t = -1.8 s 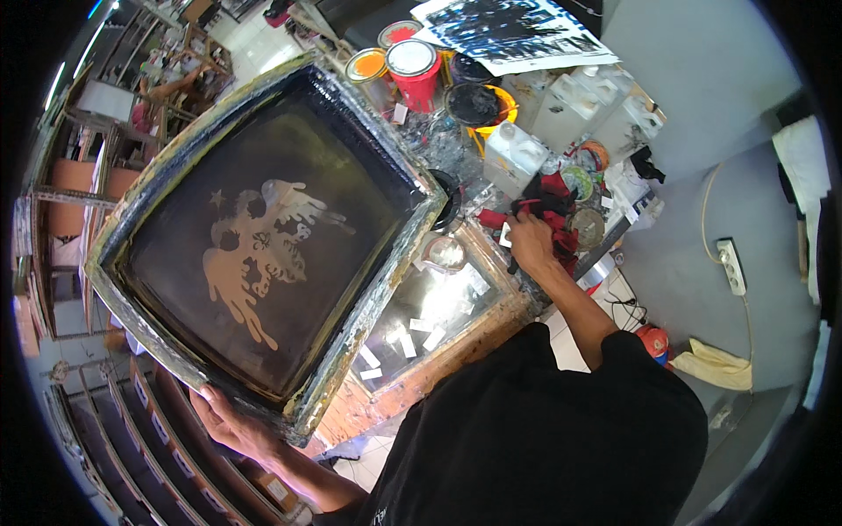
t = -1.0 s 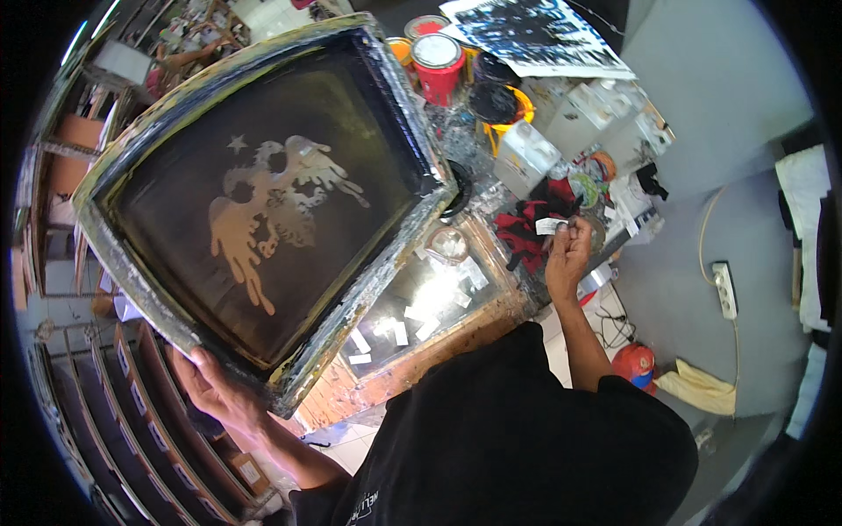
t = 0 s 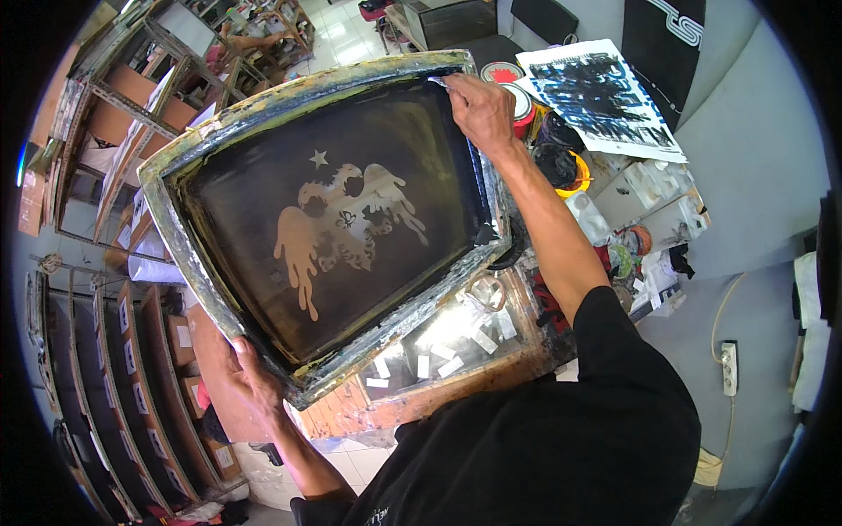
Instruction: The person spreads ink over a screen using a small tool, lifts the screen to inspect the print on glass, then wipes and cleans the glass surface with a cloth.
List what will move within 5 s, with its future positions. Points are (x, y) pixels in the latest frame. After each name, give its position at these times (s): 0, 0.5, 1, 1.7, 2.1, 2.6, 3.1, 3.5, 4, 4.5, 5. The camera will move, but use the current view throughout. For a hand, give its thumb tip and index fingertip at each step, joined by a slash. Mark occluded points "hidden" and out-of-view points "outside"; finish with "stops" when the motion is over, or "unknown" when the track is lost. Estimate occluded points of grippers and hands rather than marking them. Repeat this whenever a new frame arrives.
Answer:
screen printing frame with eagle design: (333, 224) (334, 224) (336, 227) (334, 224) (334, 224) (339, 223) (354, 231) (369, 247) (380, 266) (381, 261) (385, 253)
small white scraper card: (438, 82) (466, 179) (442, 113) (464, 201) (461, 90) (480, 180) (486, 205) (487, 228) stops
left hand: (237, 338)/(225, 309) (235, 333)/(228, 306) (236, 331)/(231, 305) (234, 325)/(225, 299) (239, 324)/(226, 300) (236, 325)/(223, 296) (238, 326)/(221, 296) (248, 345)/(223, 308) (265, 369)/(233, 322) stops
right hand: (454, 88)/(449, 81) (484, 183)/(475, 179) (463, 123)/(454, 119) (484, 210)/(472, 206) (484, 104)/(475, 96) (499, 191)/(488, 184) (506, 218)/(496, 211) (505, 234)/(497, 227) stops

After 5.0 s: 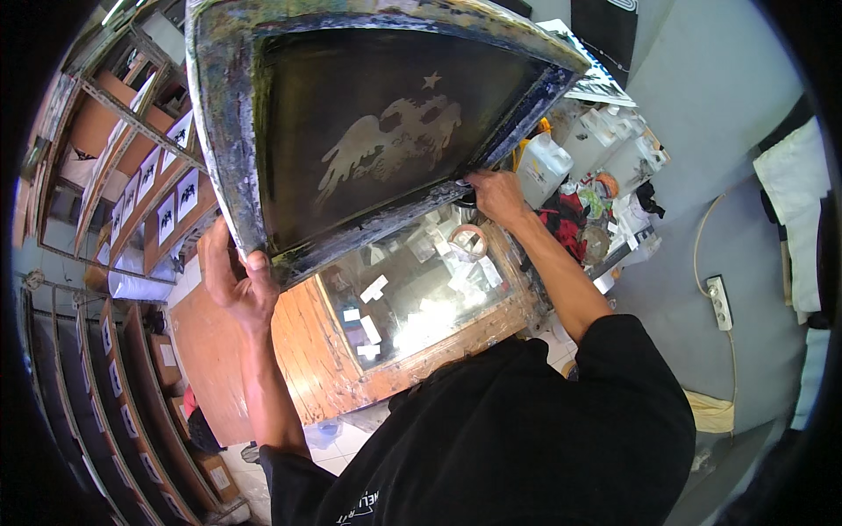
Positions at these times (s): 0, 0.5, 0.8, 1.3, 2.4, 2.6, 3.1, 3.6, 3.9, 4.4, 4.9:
screen printing frame with eagle design: (379, 135) (367, 123) (357, 117) (354, 124) (357, 131) (350, 125) (346, 133) (365, 138) (352, 141) (334, 155) (333, 163)
small white scraper card: (462, 181) (493, 103) (496, 41) (457, 168) (477, 173) (469, 170) (469, 70) (460, 177) (471, 183) (481, 194) (481, 185)
left hand: (258, 251)/(231, 212) (231, 210)/(219, 185) (224, 204)/(221, 180) (221, 207)/(219, 186) (229, 212)/(219, 192) (226, 205)/(218, 186) (223, 207)/(220, 189) (235, 214)/(223, 196) (233, 212)/(225, 199) (227, 222)/(234, 219) (227, 232)/(237, 229)
right hand: (480, 185)/(469, 178) (506, 115)/(500, 104) (506, 58)/(501, 45) (474, 178)/(459, 168) (488, 189)/(474, 179) (486, 165)/(477, 160) (492, 85)/(478, 74) (477, 181)/(465, 174) (486, 187)/(475, 182) (498, 198)/(487, 190) (499, 200)/(488, 190)

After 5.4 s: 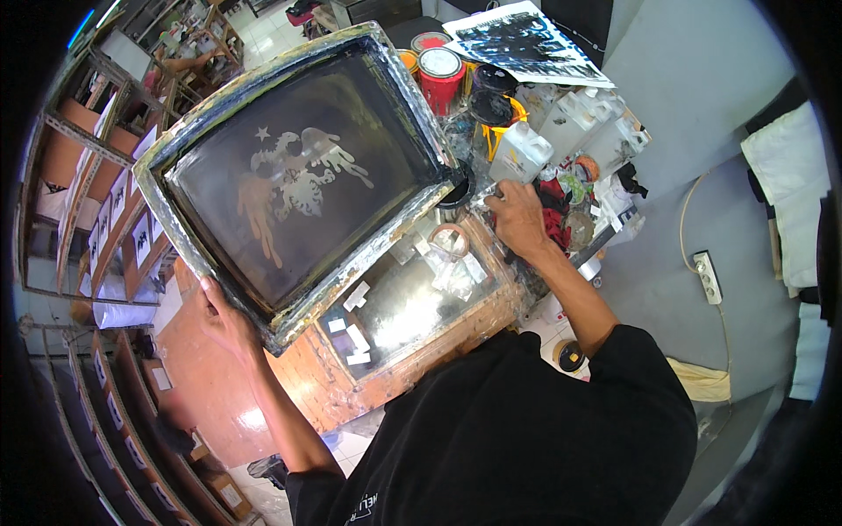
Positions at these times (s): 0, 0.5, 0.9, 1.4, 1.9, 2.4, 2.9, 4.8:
screen printing frame with eagle design: (297, 184) (296, 191) (293, 207) (293, 205) (286, 230) (233, 285) (252, 251) (255, 267)
small white scraper card: (497, 192) (453, 57) (483, 68) (508, 79) stops
open can of black ink: (457, 195) (457, 195) (457, 195) (457, 195) (457, 195) (457, 195) (439, 186) (443, 117)
left hand: (205, 278)/(222, 273) (216, 308)/(233, 306) (226, 328)/(244, 328) (238, 341)/(248, 331) (296, 340)/(306, 332) (124, 341)/(112, 312) (130, 286)/(130, 262) (119, 293)/(116, 271)
right hand: (498, 207)/(488, 196) (460, 66)/(460, 67) (492, 73)/(493, 74) (435, 87)/(432, 81) (304, 112)/(299, 88) (183, 274)/(169, 247) (449, 207)/(422, 147) (540, 164)/(538, 162)

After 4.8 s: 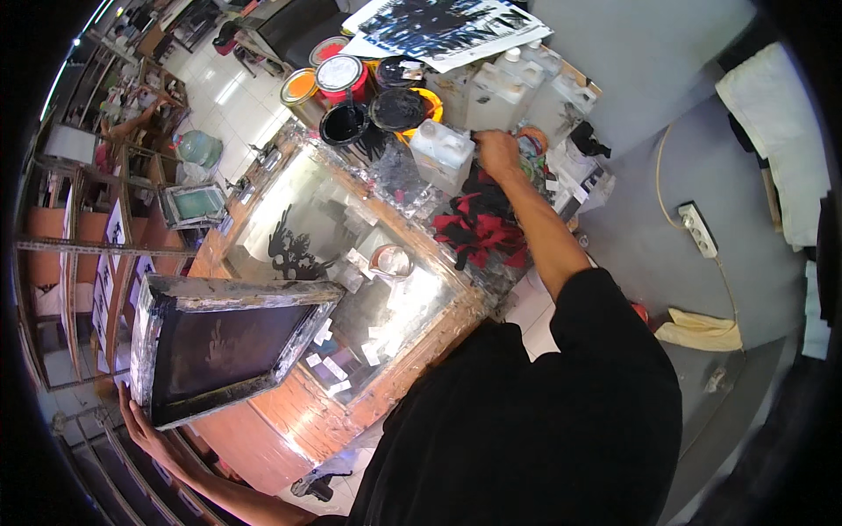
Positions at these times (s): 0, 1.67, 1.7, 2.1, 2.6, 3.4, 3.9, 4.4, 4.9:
screen printing frame with eagle design: (224, 345) (211, 381) (210, 381) (210, 375) (213, 384) (213, 404) (215, 408) (214, 405) (217, 415)
small dark wiping rag: (476, 137) (170, 261) (169, 261) (219, 244) (189, 281) (187, 367) (151, 364) (233, 343) (151, 368)
left hand: (130, 411)/(121, 391) (140, 387)/(133, 374) (140, 388)/(132, 375) (137, 383)/(130, 371) (140, 388)/(132, 375) (155, 433)/(144, 428) (156, 429)/(145, 423) stops
right hand: (476, 145)/(475, 143) (174, 265)/(168, 246) (171, 266)/(166, 246) (224, 258)/(222, 242) (198, 282)/(180, 268) (199, 369)/(182, 357) (181, 367)/(153, 376) (242, 341)/(226, 335) (160, 370)/(144, 372)

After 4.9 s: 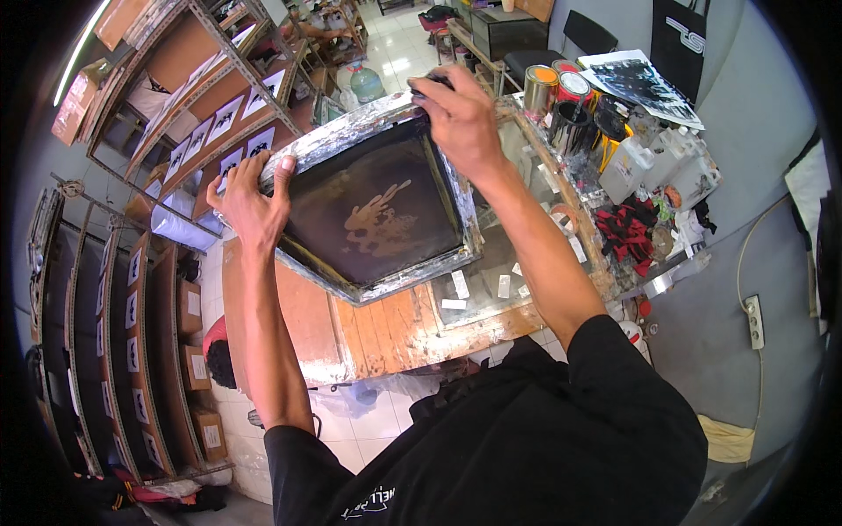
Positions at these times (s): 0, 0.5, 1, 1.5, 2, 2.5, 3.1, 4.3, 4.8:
screen printing frame with eagle design: (371, 208) (373, 201) (370, 209) (371, 206) (357, 199) (387, 309) (408, 339) stops
small dark wiping rag: (429, 87) (464, 140) (417, 111) (438, 113) (513, 157) (407, 249) (340, 363) (407, 391) (345, 372)
left hand: (291, 159)/(268, 153) (287, 162)/(265, 158) (276, 182)/(252, 175) (280, 196)/(252, 181) (262, 183)/(234, 199) (329, 381)/(347, 389) (397, 409)/(383, 407) (404, 415)/(391, 414) (413, 416)/(397, 417)
right hand: (426, 99)/(420, 82) (454, 137)/(457, 128) (413, 141)/(397, 127) (435, 125)/(437, 98) (508, 159)/(504, 153) (405, 256)/(398, 245) (344, 364)/(338, 364) (399, 381)/(398, 382) (347, 376)/(341, 374)

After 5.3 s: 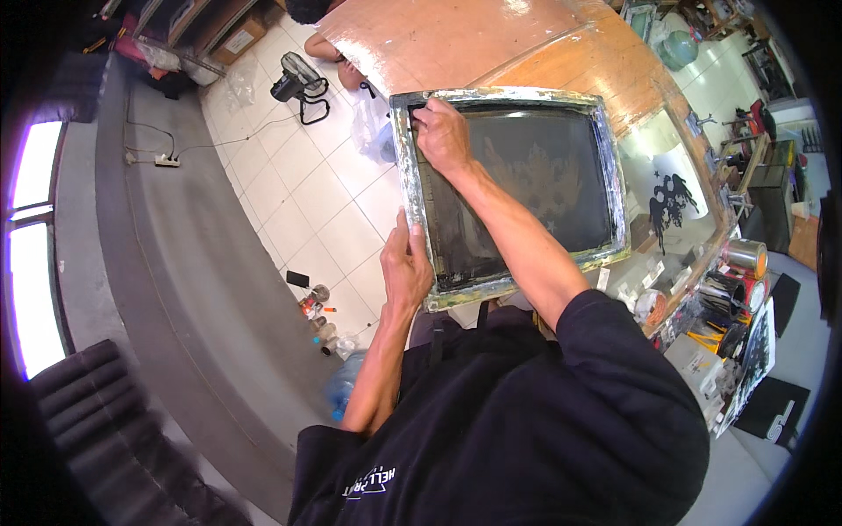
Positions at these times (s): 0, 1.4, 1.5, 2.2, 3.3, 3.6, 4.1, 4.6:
screen printing frame with eagle design: (510, 195) (503, 178) (503, 176) (505, 179) (502, 182) (503, 180) (502, 183) (497, 177)
small dark wiping rag: (418, 118) (458, 243) (456, 236) (448, 164) (421, 154) (429, 109) (424, 114) (423, 248)
left hand: (414, 227)/(401, 208) (405, 204)/(394, 191) (405, 203)/(394, 191) (403, 203)/(390, 187) (408, 218)/(393, 202) (412, 219)/(393, 195) (402, 215)/(388, 190) (389, 203)/(377, 181)
right hand: (425, 134)/(420, 132) (473, 254)/(463, 253) (469, 236)/(462, 235) (458, 187)/(450, 184) (431, 151)/(428, 148) (425, 106)/(430, 102) (425, 120)/(425, 114) (420, 241)/(421, 239)

